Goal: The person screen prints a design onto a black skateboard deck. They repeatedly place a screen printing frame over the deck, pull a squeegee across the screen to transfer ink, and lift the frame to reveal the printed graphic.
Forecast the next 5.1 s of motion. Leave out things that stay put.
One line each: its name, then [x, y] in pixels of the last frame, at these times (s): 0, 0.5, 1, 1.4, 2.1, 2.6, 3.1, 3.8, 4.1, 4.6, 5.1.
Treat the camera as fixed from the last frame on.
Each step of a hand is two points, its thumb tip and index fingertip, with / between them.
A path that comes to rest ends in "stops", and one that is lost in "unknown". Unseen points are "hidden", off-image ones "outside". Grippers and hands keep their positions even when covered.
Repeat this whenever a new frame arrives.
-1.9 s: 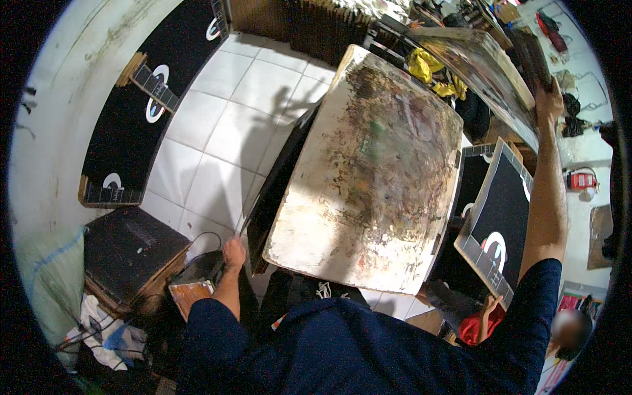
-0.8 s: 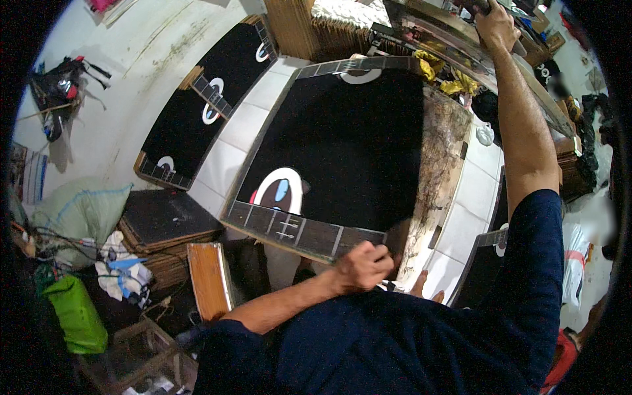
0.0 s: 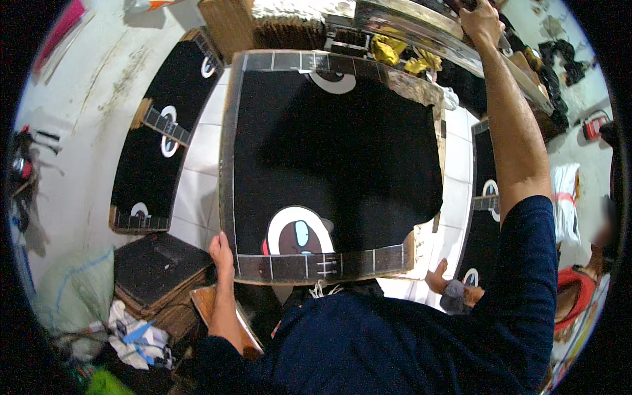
wooden squeegee: [464, 4] hidden hidden hidden [426, 62] [401, 107] [397, 92] [396, 105] [393, 116] [401, 97] [394, 77]
hinged screen printing frame: [444, 44] [448, 50] [466, 53] [469, 60] [430, 90] [406, 119] stops
board with black printed fabric: [331, 166] [368, 177] [356, 184] [359, 175] [366, 163] stops
left hand: [222, 231]/[226, 240] [260, 222]/[263, 229] [265, 238]/[250, 234] [267, 226]/[249, 221] [322, 96]/[334, 99] [344, 164]/[318, 139] [343, 176]/[324, 141] [344, 176]/[324, 141] [345, 174]/[324, 139] [345, 169]/[322, 138] [340, 171]/[318, 138]
right hand: [469, 9]/outside [465, 7]/outside outside outside [445, 82]/[446, 66] [408, 110]/[404, 101] [396, 98]/[399, 90] [397, 107]/[397, 100] [396, 120]/[395, 113] [398, 106]/[398, 96] [390, 85]/[394, 75]

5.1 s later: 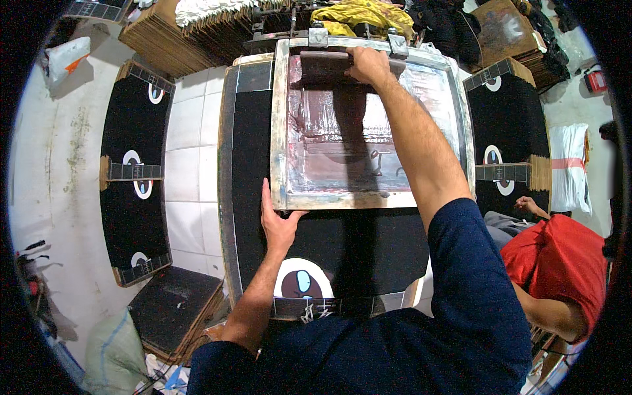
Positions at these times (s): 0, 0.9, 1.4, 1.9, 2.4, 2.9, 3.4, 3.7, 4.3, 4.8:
wooden squeegee: [351, 61] [394, 48] outside outside outside outside outside outside outside hidden
hinged screen printing frame: [370, 126] [401, 85] [423, 2] outside outside outside outside outside outside outside
board with black printed fabric: hidden hidden hidden [254, 220] [200, 212] [203, 300] [253, 215] [266, 190] [343, 195] [324, 206]
left hand: [302, 209]/[264, 180] [274, 164]/[219, 110] [245, 261]/[244, 261] [253, 278]/[248, 271] [181, 233]/[183, 241] [236, 341]/[234, 338] [332, 283]/[319, 269] [194, 264]/[199, 270] [231, 249]/[241, 259] [244, 274]/[230, 267]
right hand: [347, 73]/[350, 58] [423, 85]/[428, 57] outside outside outside unknown

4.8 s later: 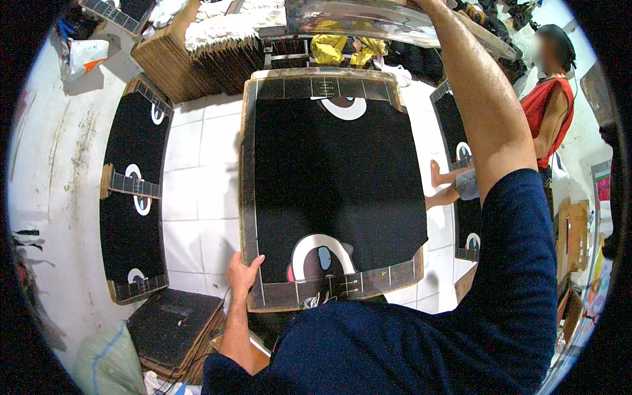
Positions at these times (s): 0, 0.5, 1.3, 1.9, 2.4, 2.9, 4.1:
wooden squeegee: hidden hidden hidden [366, 125] [343, 76] [347, 84] [354, 108]
hinged screen printing frame: [390, 22] [390, 21] [386, 22] [368, 116] [359, 123] stops
left hand: [262, 258]/[246, 255] [262, 254]/[243, 250] [264, 248]/[239, 241] [283, 163]/[298, 167] [322, 194]/[288, 168] [324, 195]/[289, 169] [317, 188]/[290, 165]
right hand: outside outside outside [372, 127]/[367, 116] [345, 82]/[344, 71] [347, 89]/[348, 79] [358, 114]/[354, 101]

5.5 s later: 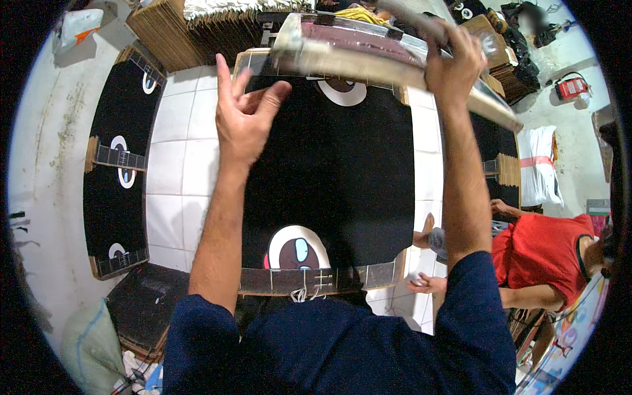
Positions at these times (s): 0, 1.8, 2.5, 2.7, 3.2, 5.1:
wooden squeegee: [420, 22] outside outside outside outside hidden
hinged screen printing frame: [390, 59] [396, 3] [383, 18] [389, 13] [396, 10] [433, 35]
board with black printed fabric: hidden [206, 163] [253, 202] [262, 178] [276, 168] [315, 175]
left hand: [279, 97]/[221, 69] [165, 181]/[165, 183] [333, 310]/[333, 307] [378, 277]/[384, 266] [192, 266]/[201, 271] [231, 242]/[212, 244]
right hand: [428, 38]/[433, 21] outside outside outside outside outside

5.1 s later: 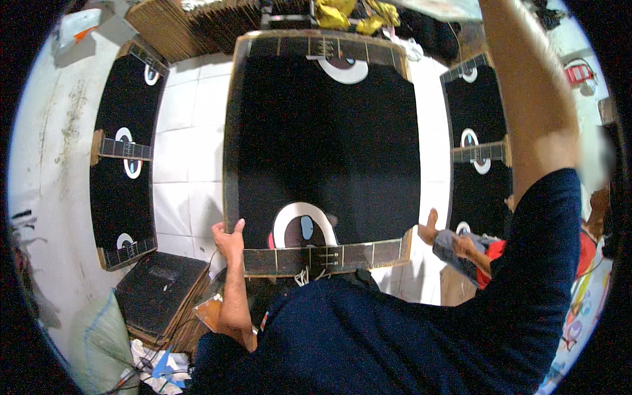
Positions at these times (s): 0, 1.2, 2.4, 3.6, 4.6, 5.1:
wooden squeegee: hidden [349, 42] [355, 88] [351, 67] outside outside
hinged screen printing frame: [434, 8] [360, 93] [360, 93] [355, 90] [404, 11] outside
board with black printed fabric: [324, 153] [315, 181] stops
left hand: [241, 220]/[222, 224] [311, 165]/[278, 135] [313, 160]/[279, 131] [309, 159]/[280, 131] [260, 93]/[225, 70] [251, 245]/[259, 242]
right hand: outside [353, 51]/[351, 39] [362, 94]/[358, 85] [361, 76]/[359, 61] outside outside

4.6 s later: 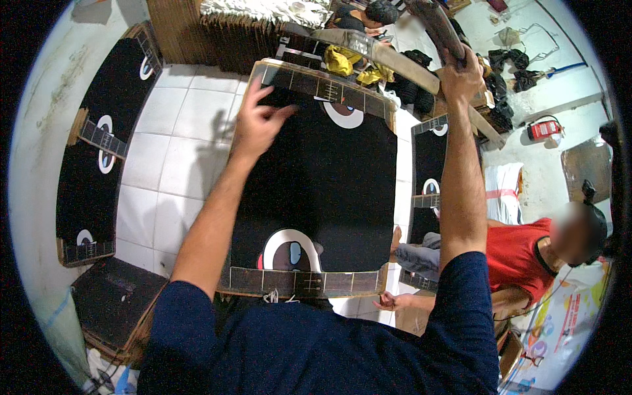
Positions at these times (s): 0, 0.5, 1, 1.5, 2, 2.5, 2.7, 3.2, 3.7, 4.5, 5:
wooden squeegee: [439, 30] [457, 10] [468, 3] outside [442, 1] outside outside hidden hidden hidden [383, 100]
hinged screen printing frame: [405, 69] [417, 44] [420, 55] [414, 55] [394, 35] [377, 33] [380, 28] [398, 54] [427, 72] [430, 76] [374, 117]
board with black printed fabric: hidden [226, 215] [226, 209] [214, 190] [190, 200] [268, 200] [259, 195] [259, 177] [307, 193] [304, 191] [322, 191]
left hand: [283, 118]/[254, 87] [220, 265]/[227, 263] [229, 268]/[222, 255] [193, 261]/[189, 256] [159, 198]/[154, 192] [371, 276]/[374, 267] [308, 255]/[295, 235] [162, 263]/[170, 269] [217, 252]/[206, 253] [225, 259]/[199, 252] [268, 143]/[281, 138]
right hand: [449, 53]/[458, 44] [464, 27]/[473, 17] [478, 30]/[483, 25] [473, 24]/[482, 19] [445, 9]/[455, 0] [434, 3]/outside [433, 6]/outside [455, 22]/[459, 6] [450, 23]/[458, 15] [452, 1]/outside [398, 119]/[401, 105]

